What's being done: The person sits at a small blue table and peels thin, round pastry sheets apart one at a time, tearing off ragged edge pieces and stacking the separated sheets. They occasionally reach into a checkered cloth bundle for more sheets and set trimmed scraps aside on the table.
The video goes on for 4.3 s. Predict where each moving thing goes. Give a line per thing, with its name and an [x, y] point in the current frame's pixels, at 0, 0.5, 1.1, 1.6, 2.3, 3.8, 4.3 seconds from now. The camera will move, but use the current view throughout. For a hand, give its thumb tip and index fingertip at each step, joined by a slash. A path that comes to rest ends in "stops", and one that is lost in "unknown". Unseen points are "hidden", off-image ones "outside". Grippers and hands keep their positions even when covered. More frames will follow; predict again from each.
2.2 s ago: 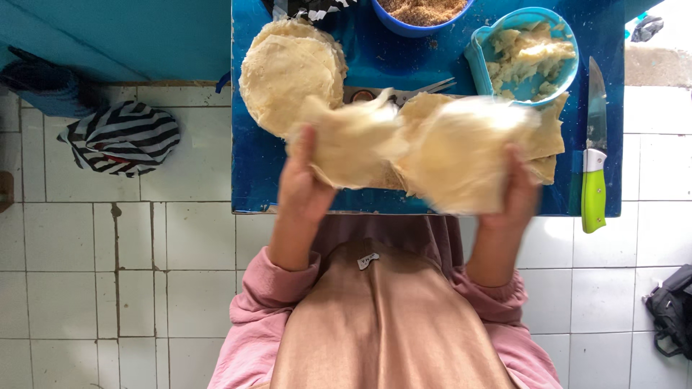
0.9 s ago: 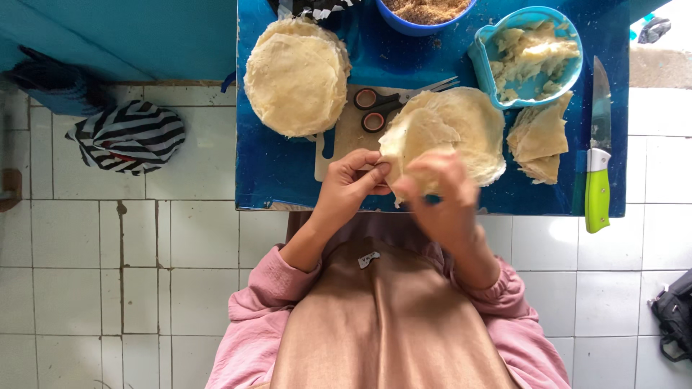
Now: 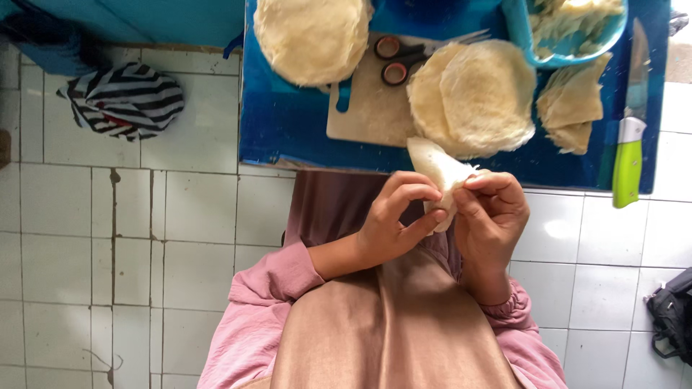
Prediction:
torn pastry sheet: [441, 178] [415, 236] [384, 207] [382, 204] [378, 216] [389, 151] [398, 118]
left hand: [443, 214]/[435, 193] [415, 234]/[415, 230] [389, 221]/[389, 215] [371, 211]/[371, 199] [372, 213]/[375, 204] [377, 152]/[378, 147] [390, 138]/[378, 117]
right hand: [462, 191]/[477, 183] [433, 225]/[436, 215] [397, 220]/[408, 206] [411, 207]/[410, 201] [383, 208]/[386, 205] [397, 160]/[400, 139] [411, 129]/[411, 119]

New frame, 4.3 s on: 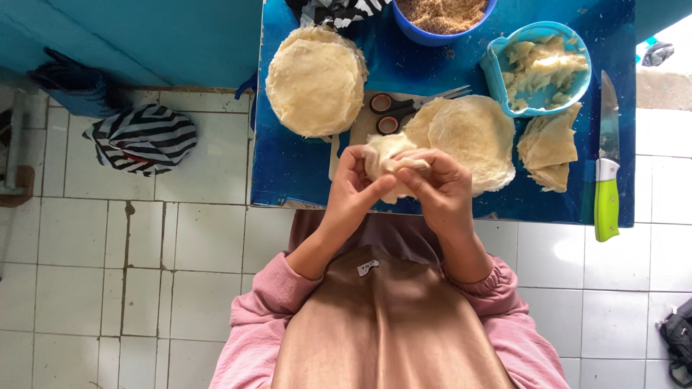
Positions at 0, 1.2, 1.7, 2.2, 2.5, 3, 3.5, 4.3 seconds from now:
torn pastry sheet: [393, 162] [396, 152] [392, 178] [398, 171] [396, 199] [377, 168] [394, 201] [391, 184]
left hand: [386, 179]/[375, 160] [378, 173]/[386, 143] [369, 183]/[373, 170] [389, 178]/[371, 140] [399, 207]/[399, 147] [368, 179]/[370, 155] [355, 203]/[372, 194] [382, 198]/[381, 180]
right hand: [405, 172]/[404, 163] [396, 181]/[393, 172] [406, 169]/[404, 161] [406, 156]/[402, 142] [391, 195]/[383, 174] [402, 184]/[406, 170] [429, 184]/[433, 175] [410, 184]/[417, 164]

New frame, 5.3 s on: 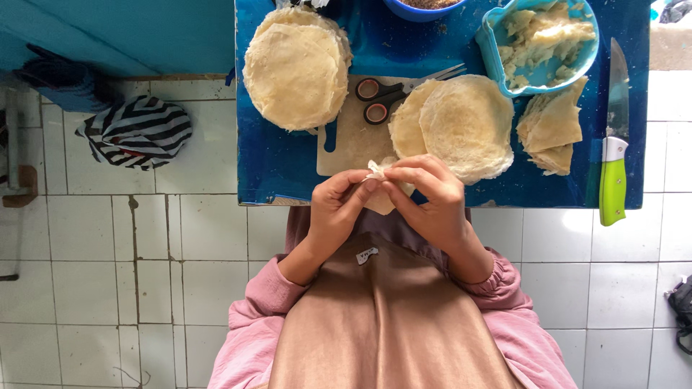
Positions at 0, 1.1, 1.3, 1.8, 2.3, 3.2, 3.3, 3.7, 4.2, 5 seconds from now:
torn pastry sheet: [382, 187] [375, 194] [372, 189] [385, 168] [364, 156] [412, 148] [411, 163] [394, 169] [391, 159] [390, 172]
left hand: [372, 184]/[376, 175] [365, 184]/[366, 172] [352, 166]/[359, 159] [365, 176]/[375, 159] [337, 154]/[342, 144] [391, 181]/[389, 143] [376, 175]/[386, 148] [362, 162]/[368, 143] [376, 175]/[355, 125] [385, 191]/[366, 137]
right hand: [385, 183]/[390, 171] [395, 194]/[395, 190] [398, 184]/[404, 178] [419, 144]/[417, 132] [416, 160]/[418, 131] [453, 152]/[441, 150] [456, 155]/[444, 152] [434, 175]/[429, 174] [407, 176]/[424, 175] [405, 173]/[405, 168]

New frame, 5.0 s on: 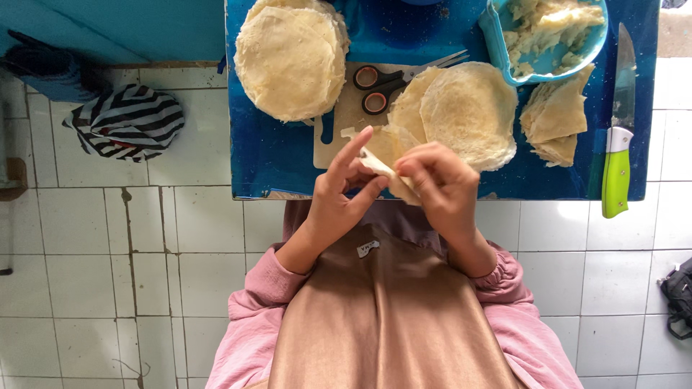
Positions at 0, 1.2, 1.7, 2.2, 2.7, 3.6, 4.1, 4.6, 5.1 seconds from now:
torn pastry sheet: [389, 164] [380, 157] [379, 160] [376, 169] [377, 162] [380, 171] [381, 159] [378, 172] [369, 175]
left hand: [384, 183]/[365, 128] [384, 168]/[376, 148] [360, 167]/[359, 157] [362, 176]/[364, 166] [364, 163]/[355, 155] [371, 162]/[367, 155] [386, 175]/[372, 155] [359, 155]/[364, 146] [329, 154]/[339, 154]
right hand: [405, 165]/[405, 160] [398, 165]/[408, 156] [403, 166]/[409, 146] [397, 163]/[401, 159] [407, 158]/[406, 151] [387, 168]/[390, 149] [397, 169]/[392, 163] [407, 154]/[399, 143] [413, 151]/[402, 145]

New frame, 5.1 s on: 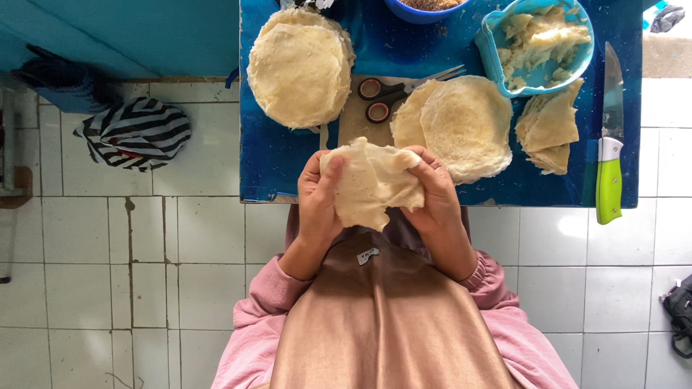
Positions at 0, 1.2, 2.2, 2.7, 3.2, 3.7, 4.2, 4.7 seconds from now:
torn pastry sheet: [371, 182] [318, 161] [306, 75] [300, 70] stops
torn pastry sheet: hidden [458, 111] [458, 111] [452, 116] [442, 124] [384, 142] [355, 137] [331, 140]
left hand: [334, 160]/[343, 161] [320, 144]/[317, 131] [266, 49]/[264, 44] [268, 84]/[260, 70] [389, 137]/[403, 118] [370, 140]/[375, 121] [337, 152]/[338, 112] [318, 130]/[305, 124]
right hand: [413, 159]/[403, 154] [345, 166]/[337, 142] [330, 45]/[335, 46] [399, 133]/[413, 125] [442, 134]/[451, 128] [433, 115]/[414, 99] [379, 128]/[369, 94] [358, 114]/[354, 107]

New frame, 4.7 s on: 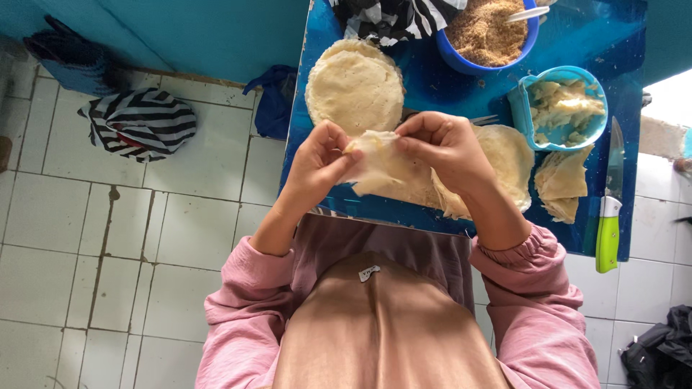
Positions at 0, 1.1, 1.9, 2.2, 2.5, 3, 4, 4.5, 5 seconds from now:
round pastry sheet: [502, 162] [502, 162] [490, 178] [497, 192] [511, 185] [479, 187] [471, 191] [456, 198] [566, 206]
torn pastry sheet: [378, 162] [358, 95] stops
left hand: [361, 150]/[349, 144] [318, 72]/[313, 45] [435, 185]/[443, 158] [457, 202]/[457, 180] [461, 224]/[458, 195] [425, 192]/[430, 180] [425, 203]/[440, 190] [429, 184]/[429, 173] [351, 139]/[362, 133]
right hand: [401, 143]/[396, 135] [448, 105]/[457, 101] [443, 213]/[443, 206] [483, 196]/[479, 192] [499, 190]/[493, 181] [441, 208]/[454, 197] [449, 201]/[459, 179] [462, 183]/[453, 179] [527, 222]/[575, 186]

